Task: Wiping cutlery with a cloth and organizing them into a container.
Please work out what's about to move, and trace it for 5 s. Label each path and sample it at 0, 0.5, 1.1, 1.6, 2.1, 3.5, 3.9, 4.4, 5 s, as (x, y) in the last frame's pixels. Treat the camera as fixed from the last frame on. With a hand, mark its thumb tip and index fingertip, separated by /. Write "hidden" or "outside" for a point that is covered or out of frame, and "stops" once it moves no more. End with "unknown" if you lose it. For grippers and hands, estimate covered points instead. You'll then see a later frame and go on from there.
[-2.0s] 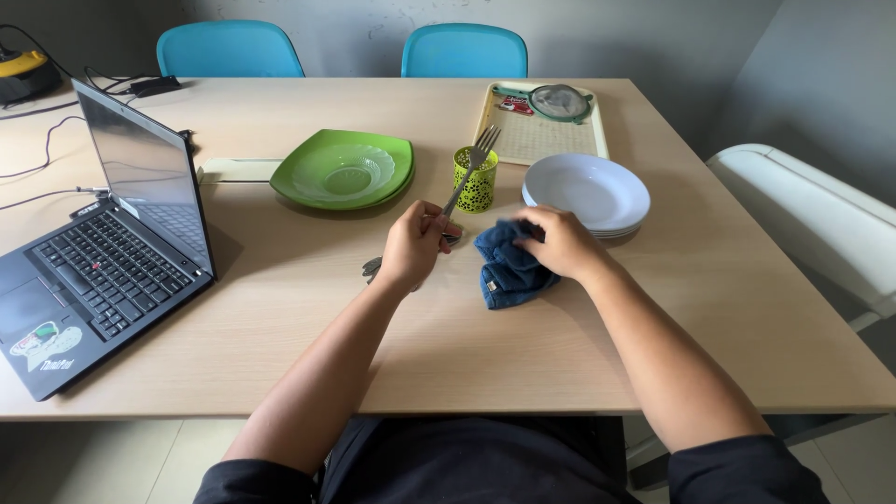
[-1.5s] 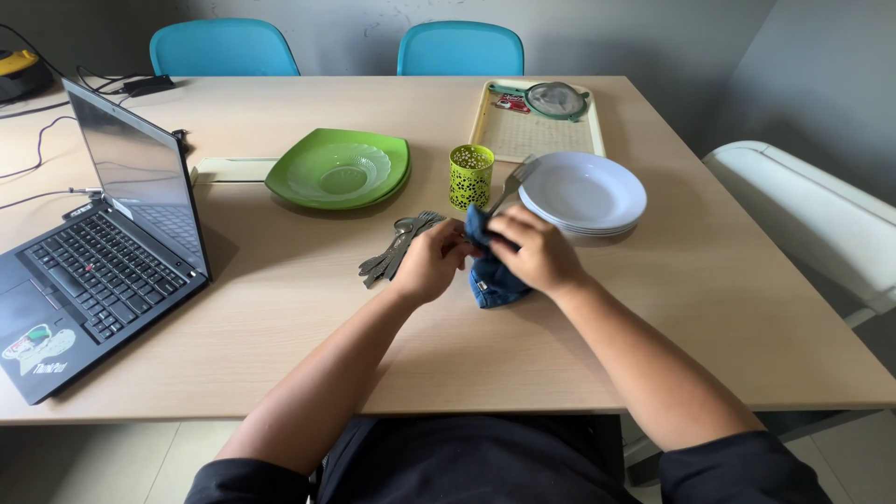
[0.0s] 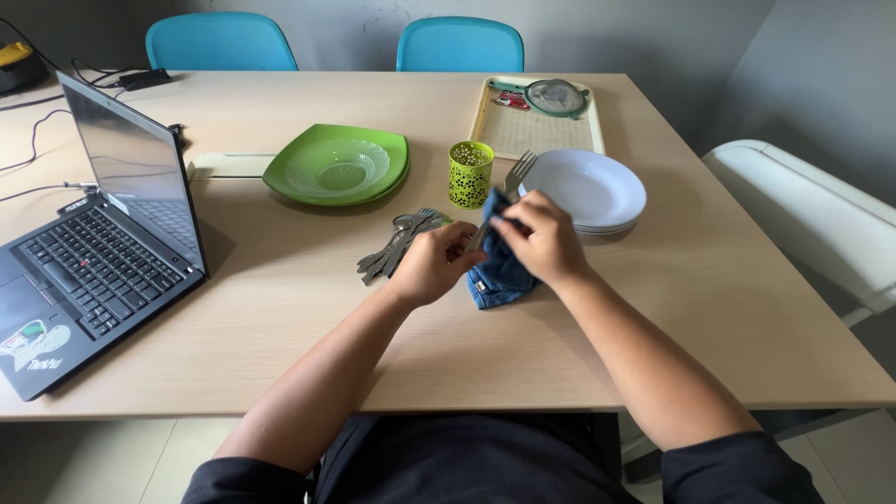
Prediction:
metal fork: (501, 203) (502, 201) (501, 219) (504, 219) (493, 217) (478, 210) (488, 221) (486, 221) (479, 224)
blue cloth: (500, 258) (497, 259) (516, 243) (520, 241) (524, 246) (512, 248) (512, 250) (512, 251) (499, 255)
left hand: (479, 260)/(476, 239) (479, 252)/(473, 238) (473, 250)/(471, 244) (472, 255)/(470, 253) (456, 235)/(458, 234) (452, 228)/(453, 232) (466, 238)/(464, 242) stops
right hand: (496, 220)/(504, 218) (491, 226)/(499, 218) (534, 184)/(562, 171) (541, 185)/(566, 166) (532, 196)/(546, 183) (508, 205)/(516, 191) (522, 192)/(526, 181) (523, 198)/(527, 195) (487, 217)/(504, 217)

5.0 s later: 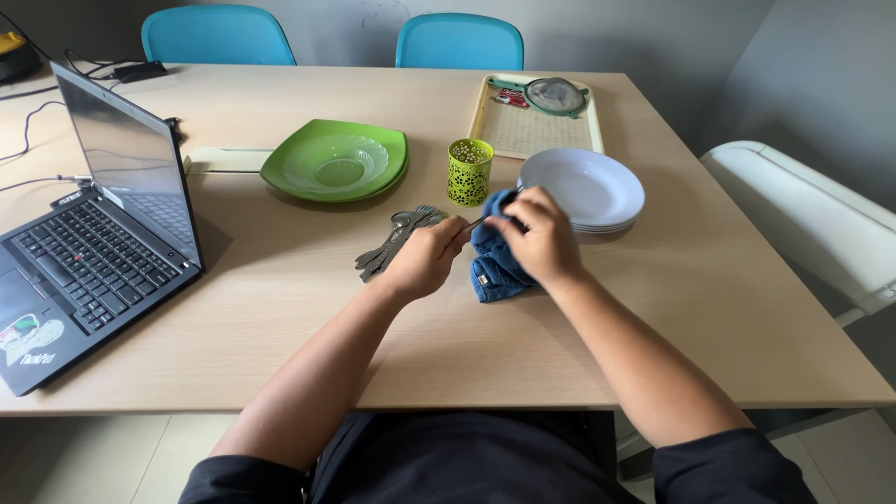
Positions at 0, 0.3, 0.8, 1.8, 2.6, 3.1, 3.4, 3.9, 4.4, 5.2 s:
metal fork: (480, 221) (484, 216) (487, 218) (490, 223) (483, 220) (493, 209) (489, 222) (513, 211) (486, 220) (486, 224)
right hand: (488, 215)/(506, 214) (503, 202)/(526, 200) (509, 197)/(533, 191) (512, 191)/(536, 184) (500, 202)/(509, 193) (485, 224)/(484, 214) (502, 211)/(505, 207) (503, 217)/(504, 209) (526, 204)/(525, 195) (502, 207)/(507, 202)

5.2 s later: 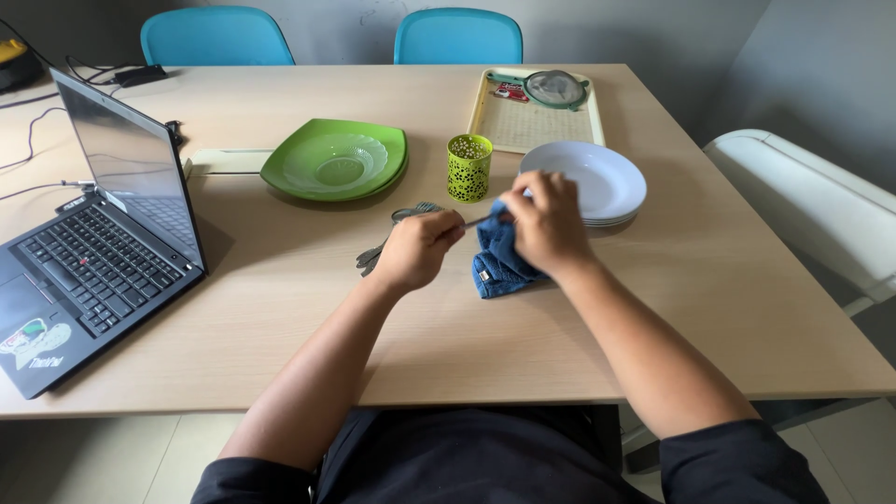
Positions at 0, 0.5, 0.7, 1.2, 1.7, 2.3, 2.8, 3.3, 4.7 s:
metal fork: (484, 220) (479, 222) (474, 215) (476, 214) (477, 213) (476, 217) (475, 214) (474, 214) (461, 188)
left hand: (461, 234)/(464, 232) (451, 232)/(453, 233) (456, 227)/(459, 230) (457, 227)/(458, 231) (458, 229)/(458, 233) (461, 232)/(458, 235) (459, 230)/(457, 234) (457, 229)/(457, 233) (435, 201)/(446, 220)
right hand: (500, 202)/(505, 198) (502, 211)/(513, 200) (514, 189)/(528, 175) (515, 186)/(522, 183) (502, 194)/(510, 189) (508, 190)/(516, 188) (498, 194)/(507, 192) (500, 191)/(510, 186) (508, 204)/(516, 196)

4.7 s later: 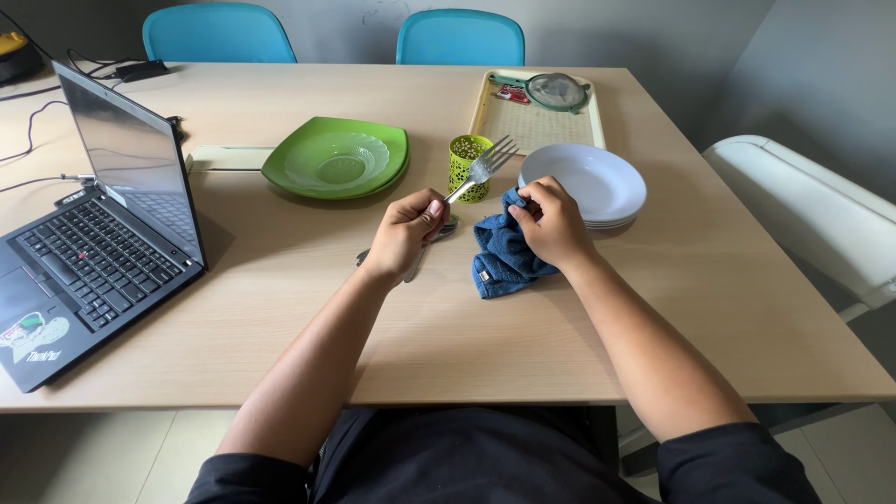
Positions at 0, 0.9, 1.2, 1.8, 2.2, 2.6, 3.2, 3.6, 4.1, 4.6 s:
metal fork: (465, 188) (469, 190) (468, 186) (467, 191) (487, 191) (497, 191) (509, 193) (502, 191) (506, 198) (497, 211)
blue cloth: (511, 251) (510, 250) (509, 253) (500, 247) (484, 249) (495, 262) (494, 263) (498, 264) (501, 241) (509, 236)
left hand: (439, 201)/(449, 220) (439, 210)/(445, 210) (437, 217)/(446, 208) (455, 229)/(444, 208) (448, 236)/(455, 212) (465, 233)/(451, 201) (469, 240)/(471, 217) (468, 237)/(469, 215) (476, 246)/(482, 215) (470, 249)/(484, 229)
right hand: (512, 205)/(520, 198) (516, 193)/(520, 197) (503, 215)/(505, 204) (497, 228)/(502, 192) (480, 239)/(469, 223) (483, 240)/(483, 234) (496, 222)/(495, 217) (482, 223)/(488, 220) (505, 210)/(505, 197) (514, 194)/(513, 188)

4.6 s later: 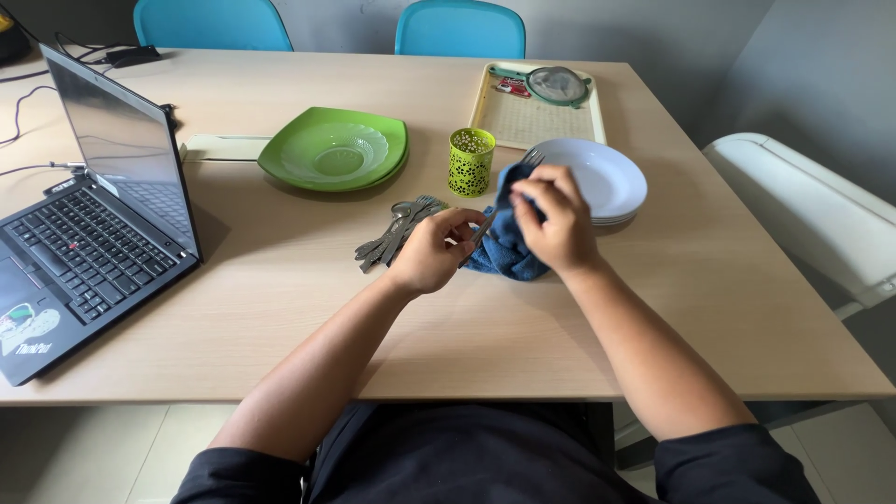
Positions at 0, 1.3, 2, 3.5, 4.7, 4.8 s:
metal fork: (497, 207) (501, 211) (497, 203) (498, 203) (501, 195) (510, 189)
blue cloth: (508, 232) (521, 233) (507, 242) (518, 232) (507, 239) (492, 245)
left hand: (469, 246)/(483, 226) (469, 248)/(485, 227) (466, 245)/(481, 224) (467, 232)/(484, 210) (468, 231)/(450, 194) (465, 231)/(450, 193)
right hand: (514, 190)/(513, 184) (533, 177)/(531, 169) (498, 207)/(493, 202) (530, 181)/(530, 175) (499, 193)/(500, 189) (478, 218)/(483, 215)

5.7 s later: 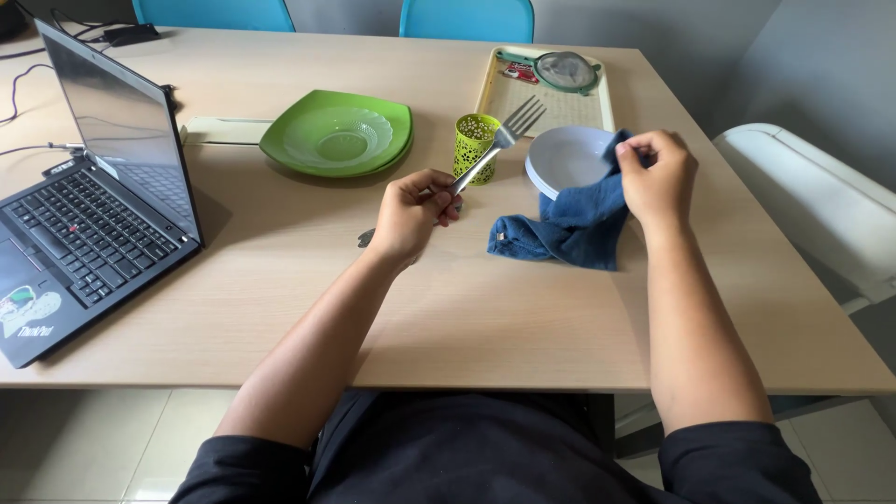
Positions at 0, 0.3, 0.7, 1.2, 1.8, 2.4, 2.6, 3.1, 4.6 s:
metal fork: (483, 160) (484, 157) (506, 190) (510, 193) (498, 177) (496, 123) (498, 126) (474, 122) (474, 122)
blue cloth: (571, 221) (534, 238) stops
lime green perforated cutlery holder: (475, 148) (475, 148) (475, 148) (475, 148) (475, 148) (475, 148) (475, 148) (467, 156) (484, 206)
left hand: (446, 198)/(457, 185) (448, 196)/(456, 185) (463, 216)/(475, 208) (468, 229)/(483, 223) (455, 205)/(461, 188) (380, 176)/(376, 163) (385, 179)/(386, 171) (402, 205)/(402, 197) (403, 216)/(402, 218)
right hand: (620, 147)/(628, 148) (586, 154)/(590, 152) (518, 188)/(524, 191) (535, 158)/(536, 185) (536, 147)/(536, 186) (513, 90)/(522, 111) (502, 108)/(516, 133) (479, 163)/(474, 142) (508, 178)/(507, 175)

